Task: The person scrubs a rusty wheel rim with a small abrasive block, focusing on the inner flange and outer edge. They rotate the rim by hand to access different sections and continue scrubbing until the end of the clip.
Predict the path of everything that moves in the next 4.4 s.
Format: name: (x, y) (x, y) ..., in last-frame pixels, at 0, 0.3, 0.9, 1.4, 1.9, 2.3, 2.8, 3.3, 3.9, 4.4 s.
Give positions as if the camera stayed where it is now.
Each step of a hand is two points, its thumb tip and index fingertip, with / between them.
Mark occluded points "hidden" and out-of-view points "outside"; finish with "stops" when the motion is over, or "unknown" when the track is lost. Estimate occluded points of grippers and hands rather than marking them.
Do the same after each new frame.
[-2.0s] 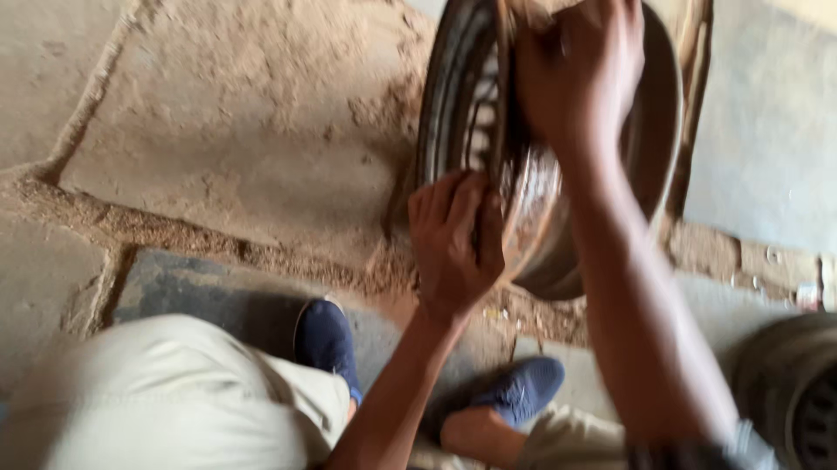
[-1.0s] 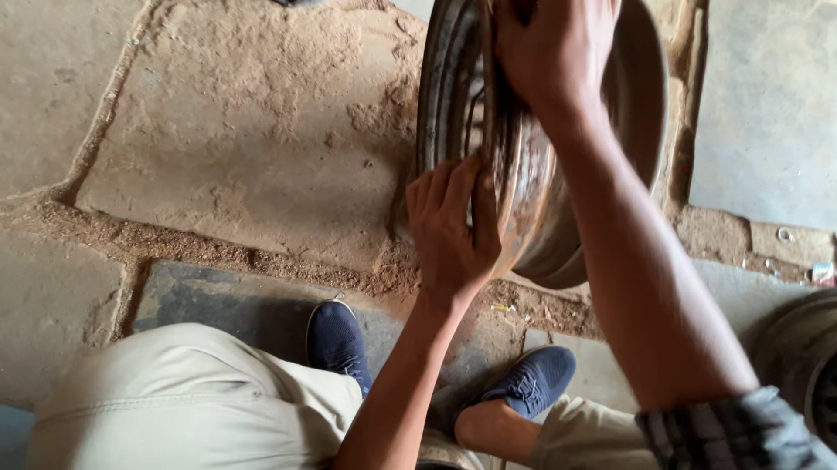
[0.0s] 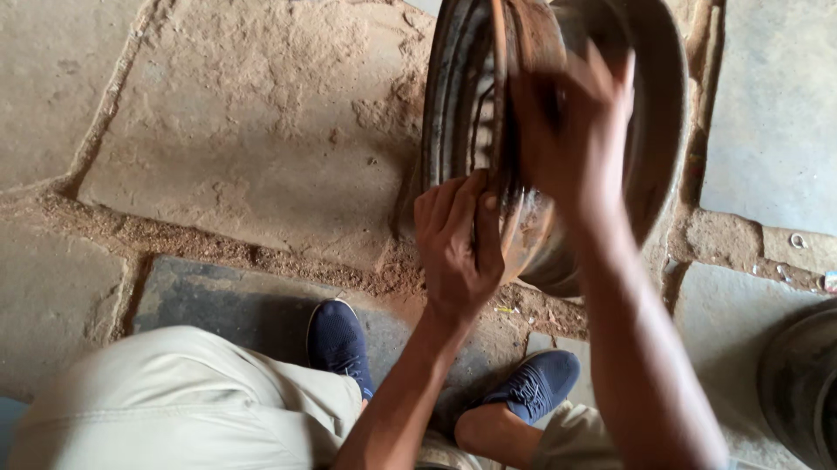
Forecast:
rusty steel wheel rim: (555, 124) (551, 125) (551, 121) (566, 125) (559, 117) (558, 125) (556, 124) (550, 134) (553, 100) (554, 98)
small dark abrasive block: (539, 111) (525, 135) (509, 181) (519, 167) (522, 157) (526, 122) (521, 129) (519, 135) (514, 197) (518, 192)
left hand: (483, 193)/(484, 172) (480, 184)/(481, 161) (470, 176)/(468, 145) (480, 187)/(477, 161) (479, 193)/(473, 165) (480, 195)/(478, 166) (478, 186)/(479, 161) (490, 176)/(489, 153) (480, 130)/(488, 108) (483, 109)/(484, 85)
right hand: (514, 63)/(512, 80) (527, 83)/(521, 95) (508, 149)/(500, 151) (518, 131)/(510, 132) (523, 111)/(510, 115) (514, 73)/(507, 79) (514, 88)/(505, 94) (516, 98)/(510, 111) (505, 155)/(499, 152) (511, 145)/(497, 144)

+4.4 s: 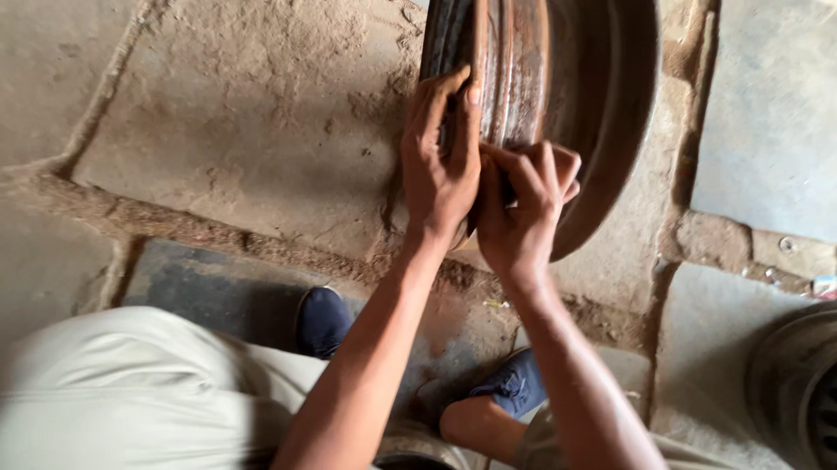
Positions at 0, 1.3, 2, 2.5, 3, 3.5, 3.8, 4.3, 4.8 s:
rusty steel wheel rim: (539, 89) (540, 117) (533, 121) (534, 108) (536, 107) (531, 112) (533, 109) (529, 108) (548, 124)
small dark abrasive block: (502, 185) (512, 12) (502, 108) (512, 66) (518, 42) (515, 37) (507, 130) (497, 157) (553, 168)
left hand: (465, 100)/(468, 75) (465, 161)/(455, 153) (465, 130)/(458, 129) (470, 116)/(469, 115) (473, 106)/(466, 113) (466, 118)/(458, 132) (459, 135)/(455, 148) (453, 135)/(451, 141) (481, 196)/(468, 154)
right hand: (494, 137)/(482, 136) (498, 6)/(500, 22) (480, 83)/(487, 75) (505, 47)/(512, 33) (506, 17)/(506, 15) (499, 57)/(508, 46) (495, 95)/(488, 100) (479, 121)/(474, 123) (556, 144)/(557, 112)

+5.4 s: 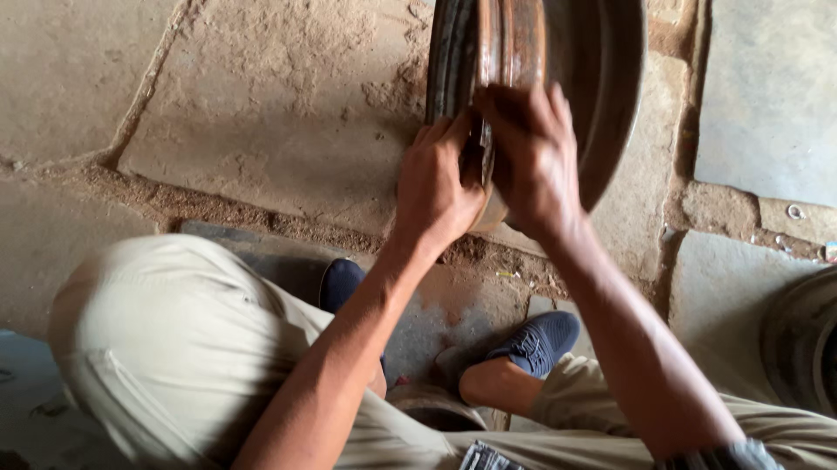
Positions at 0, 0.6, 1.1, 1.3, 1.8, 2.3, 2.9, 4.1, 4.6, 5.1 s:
small dark abrasive block: (497, 117) (489, 74) (500, 109) (497, 73) (493, 97) (497, 134) (490, 126) (496, 133) stops
left hand: (487, 157)/(475, 105) (496, 156)/(481, 108) (495, 159)/(485, 108) (494, 144)/(483, 95) (484, 120)/(484, 78) (469, 106)/(476, 76) (459, 98)/(468, 70) (466, 102)/(474, 79) stops
right hand: (485, 121)/(481, 84) (493, 114)/(475, 78) (480, 104)/(468, 56) (495, 98)/(470, 58) (491, 85)/(474, 53) (497, 130)/(498, 96) (485, 116)/(488, 78) (489, 115)/(489, 85) (493, 112)/(487, 83) (495, 120)/(490, 104)

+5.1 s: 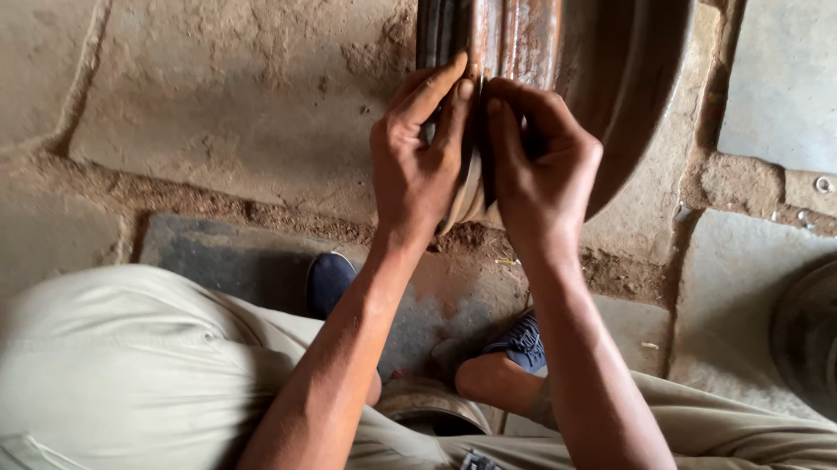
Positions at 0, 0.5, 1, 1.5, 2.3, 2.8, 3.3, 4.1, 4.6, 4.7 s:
small dark abrasive block: (497, 131) (501, 111) (497, 108) (497, 102) (491, 110) (499, 129) (488, 144) (491, 145) (487, 131) (486, 136)
right hand: (496, 118)/(490, 98) (501, 87)/(493, 68) (504, 83)/(488, 64) (499, 80)/(489, 59) (491, 70)/(482, 53) (499, 86)/(494, 74) (489, 95)/(483, 85) (496, 83)/(489, 76) (488, 74)/(485, 67) (490, 76)/(486, 67)

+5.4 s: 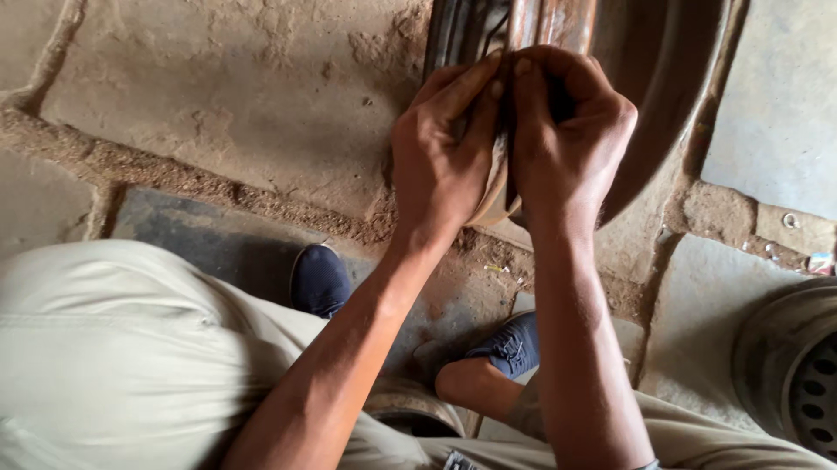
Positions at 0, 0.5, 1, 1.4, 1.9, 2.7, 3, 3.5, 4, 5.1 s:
rusty steel wheel rim: (573, 65) (572, 65) (563, 71) (564, 70) (564, 70) (563, 81) (572, 65) (563, 56) (547, 67) (548, 63)
small dark abrasive block: (517, 128) (515, 131) (514, 154) (518, 118) (517, 135) (546, 91) (535, 136) (513, 116) (508, 66) (521, 73)
left hand: (489, 90)/(498, 60) (488, 91)/(493, 60) (490, 94)/(493, 64) (490, 103)/(496, 73) (491, 96)/(499, 68) (487, 96)/(496, 77) (495, 113)/(490, 85) (496, 109)/(493, 73) (504, 116)/(493, 85) (505, 123)/(496, 90)
right hand: (534, 83)/(527, 71) (531, 75)/(523, 69) (525, 78)/(523, 70) (535, 77)/(524, 72) (528, 78)/(528, 76) (580, 29)/(565, 23) (553, 91)/(547, 80) (515, 60)/(513, 51) (511, 63)/(510, 53) (518, 71)/(515, 60)

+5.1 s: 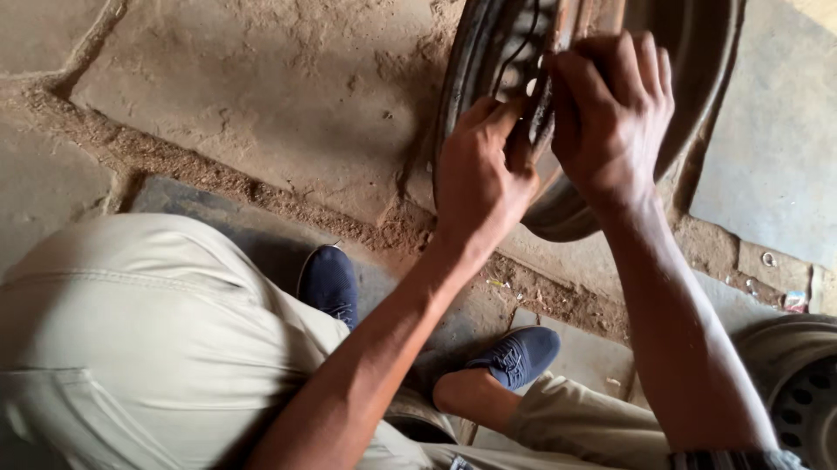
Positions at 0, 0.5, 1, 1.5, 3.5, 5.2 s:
rusty steel wheel rim: (582, 78) (589, 73) (595, 75) (590, 74) (590, 64) (608, 68)
small dark abrasive block: (556, 85) (557, 94) (560, 100) (553, 134) (585, 21) outside
left hand: (534, 131)/(530, 99) (531, 132)/(528, 111) (529, 132)/(529, 105) (523, 130)/(520, 107) (550, 16)/outside (557, 27)/(544, 43)
right hand: (553, 83)/(552, 72) (552, 82)/(554, 74) (551, 84)/(558, 78) (567, 85)/(578, 71) (594, 3)/outside outside

